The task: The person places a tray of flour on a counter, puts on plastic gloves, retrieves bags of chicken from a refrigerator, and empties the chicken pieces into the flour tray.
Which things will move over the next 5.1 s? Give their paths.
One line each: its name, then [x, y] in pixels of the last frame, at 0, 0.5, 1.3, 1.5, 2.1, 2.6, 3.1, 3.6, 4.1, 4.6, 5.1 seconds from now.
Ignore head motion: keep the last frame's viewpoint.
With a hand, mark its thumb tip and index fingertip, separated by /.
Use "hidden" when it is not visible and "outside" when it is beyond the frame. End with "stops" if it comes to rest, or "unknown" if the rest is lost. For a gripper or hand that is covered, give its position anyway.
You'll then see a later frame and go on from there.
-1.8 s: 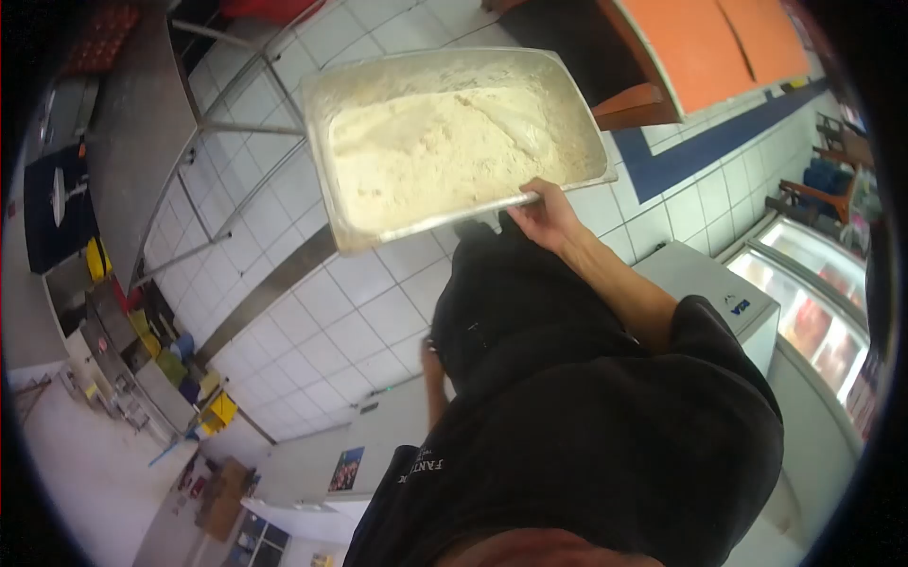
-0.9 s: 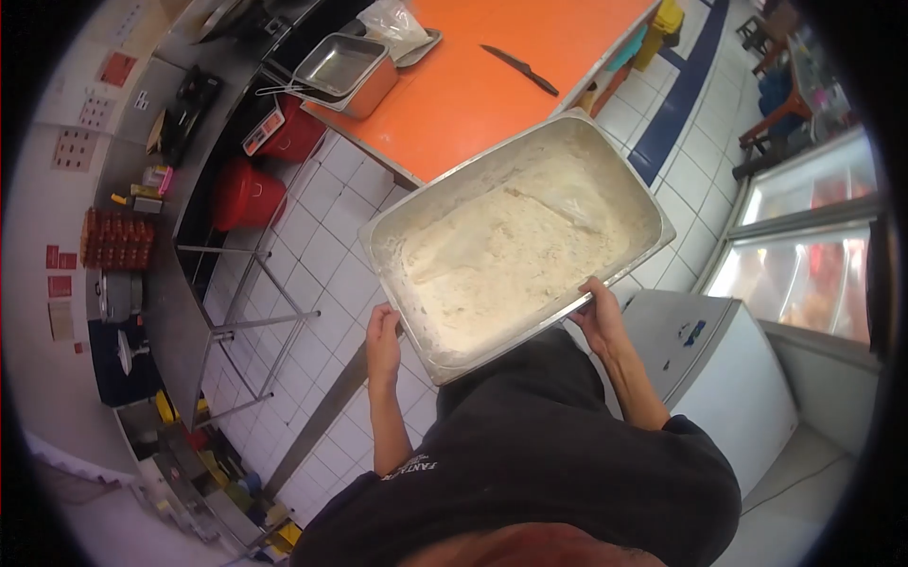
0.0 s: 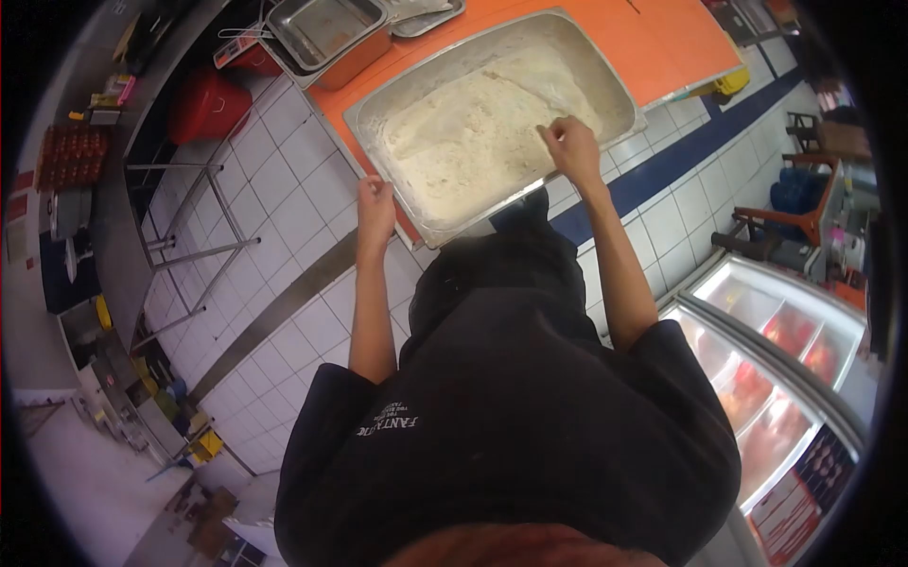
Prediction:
steel tray of flour: [491, 125] [505, 110] stops
clear plastic glove: hidden [485, 136] [520, 98] [516, 85] [532, 95] [528, 93] [535, 89] [537, 81] [557, 94] [554, 86] [570, 67]
left hand: [389, 182]/[388, 183] [465, 109]/[446, 109] [500, 88]/[490, 84] [501, 84]/[492, 80] [523, 97]/[516, 100] [508, 89]/[519, 80] [506, 77]/[511, 74] [503, 71]/[503, 73] [556, 89]/[550, 83] [542, 88]/[539, 94] [568, 81]/[559, 70]
right hand: [542, 134]/[551, 128] [485, 101]/[485, 102] [529, 79]/[524, 71] [531, 87]/[527, 79] [553, 76]/[545, 70] [549, 96]/[544, 96] [549, 72]/[543, 78] [560, 65]/[555, 64] [559, 89]/[557, 81] [566, 90]/[567, 79] [581, 62]/[580, 53]

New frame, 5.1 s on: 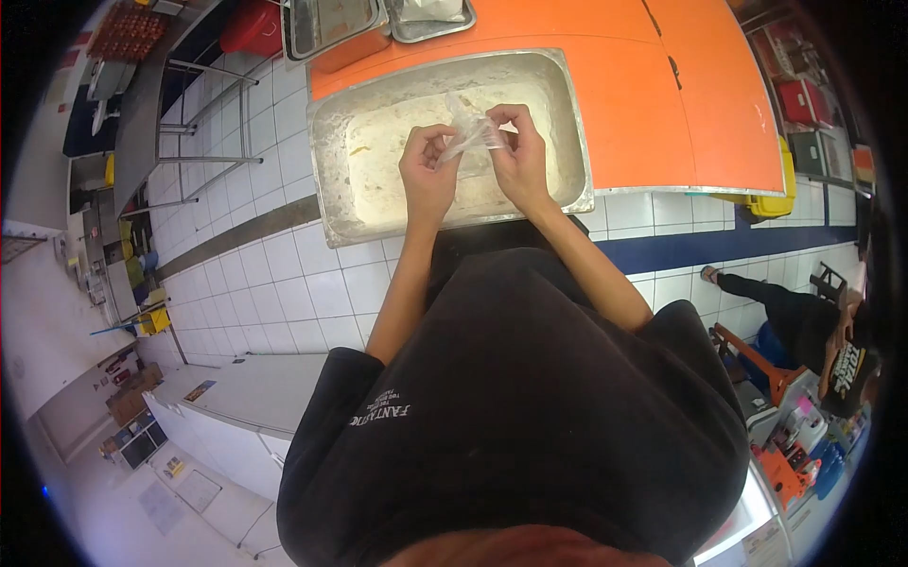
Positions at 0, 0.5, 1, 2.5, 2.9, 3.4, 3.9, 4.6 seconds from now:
clear plastic glove: [470, 130] [466, 157] [462, 149] [450, 121] [440, 130] [424, 134] [427, 139] [425, 130]
left hand: [463, 144]/[454, 132] [448, 149]/[454, 146] [446, 139]/[474, 130] [420, 112]/[419, 107] [409, 117]/[413, 106] [384, 129]/[405, 110] [388, 129]/[411, 112] [385, 127]/[399, 117]
right hand: [486, 127]/[492, 116] [479, 139]/[470, 136] [500, 114]/[466, 127] [471, 130]/[462, 119] [476, 138]/[466, 135] [486, 127]/[480, 124] [465, 149]/[464, 151] [482, 127]/[472, 135]

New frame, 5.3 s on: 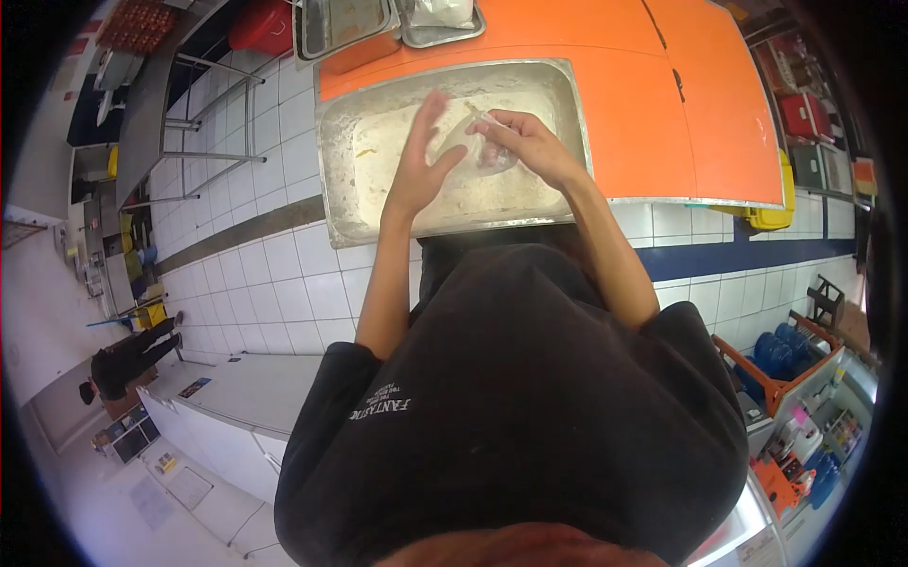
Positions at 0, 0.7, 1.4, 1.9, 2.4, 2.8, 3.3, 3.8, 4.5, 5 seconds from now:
clear plastic glove: [492, 146] [485, 139] [506, 128] [529, 106] [520, 115] [516, 124] [496, 131] [505, 147] [506, 150] [502, 157]
left hand: [459, 138]/[436, 97] [486, 145]/[480, 123] [510, 161]/[515, 130] [511, 154]/[500, 142] [514, 159]/[502, 164] [523, 181]/[513, 178] [495, 162]/[493, 152] [520, 184]/[518, 178] [523, 195]/[521, 191] [528, 199]/[525, 192]
right hand: [485, 125]/[474, 134] [496, 133]/[481, 122] [514, 126]/[499, 111] [546, 114]/[537, 86] [524, 120]/[524, 94] [532, 121]/[502, 112] [499, 135]/[489, 130] [534, 115]/[480, 125] [528, 114]/[490, 111] [524, 115]/[476, 111]

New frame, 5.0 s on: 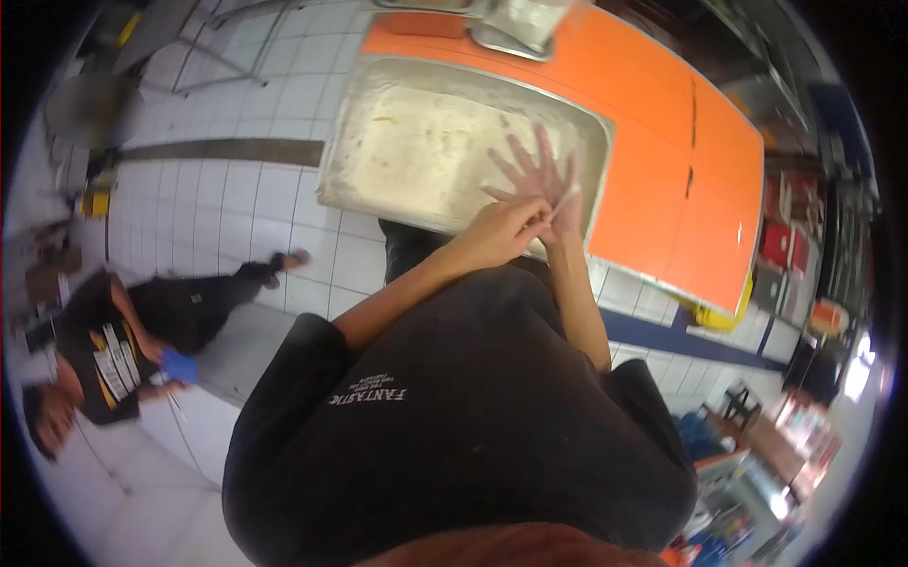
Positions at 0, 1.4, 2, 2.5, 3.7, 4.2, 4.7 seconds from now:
clear plastic glove: hidden [513, 153] [481, 149] [488, 162] [488, 155] [491, 174] [487, 166]
left hand: [548, 228]/[546, 220] [505, 166]/[499, 152] [470, 140]/[477, 135] [476, 145]/[482, 141] [470, 136]/[474, 140] [483, 162]/[475, 154] [492, 163]/[487, 147]
right hand: [578, 153]/[532, 128] [525, 148]/[521, 147] [517, 149]/[517, 150] [506, 164]/[507, 160] [525, 158]/[519, 159] [508, 172]/[509, 165] [520, 148]/[524, 143]

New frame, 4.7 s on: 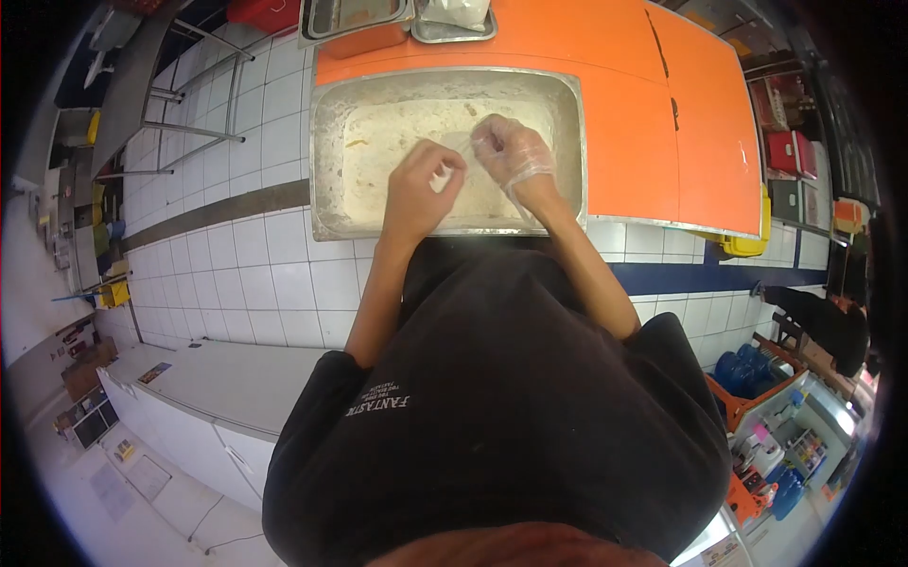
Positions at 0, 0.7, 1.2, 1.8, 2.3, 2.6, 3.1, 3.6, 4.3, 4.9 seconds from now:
clear plastic glove: [454, 170] [449, 134] [441, 143] [449, 137] [447, 130] [447, 131] [460, 140] [461, 150] [462, 154] [461, 145]
left hand: [457, 167]/[446, 154] [439, 148]/[446, 129] [443, 151]/[442, 133] [441, 139]/[460, 123] [427, 133]/[457, 120] [411, 134]/[448, 120] [433, 137]/[469, 124] [449, 145]/[455, 133] [455, 149]/[444, 139] [437, 146]/[450, 119]
right hand: [481, 142]/[484, 135] [463, 168]/[467, 156] [460, 175]/[456, 163] [456, 164]/[459, 151] [453, 169]/[458, 151] [454, 169]/[457, 142] [474, 148]/[487, 118] [499, 130]/[498, 130] [503, 132]/[500, 131] [515, 129]/[523, 119]

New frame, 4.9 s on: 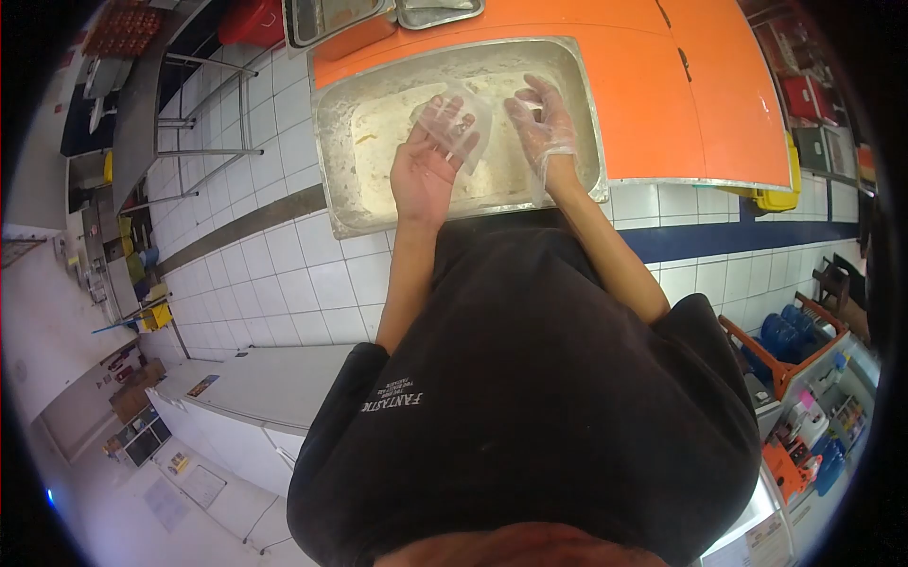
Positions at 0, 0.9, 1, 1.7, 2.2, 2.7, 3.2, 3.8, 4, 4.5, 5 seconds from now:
clear plastic glove: [454, 123] [449, 113] [447, 115] [450, 124] [445, 117] [452, 137] [419, 133] [406, 135] [409, 131] [413, 123] [427, 122]
left hand: [429, 128]/[440, 100] [455, 131]/[442, 111] [452, 126]/[442, 106] [414, 104]/[467, 108] [411, 100]/[451, 93] [410, 117]/[459, 114] [362, 126]/[412, 95] [350, 133]/[392, 95] [357, 129]/[395, 90] [379, 116]/[397, 85] [382, 101]/[414, 74]
right hand: [511, 98]/[519, 87] [461, 150]/[462, 141] [462, 160]/[462, 152] [455, 161]/[455, 155] [456, 168]/[453, 159] [449, 188]/[448, 179] [484, 126]/[488, 126] [470, 138]/[474, 130] [430, 190]/[433, 174] [436, 164]/[438, 154] [432, 168]/[441, 163]

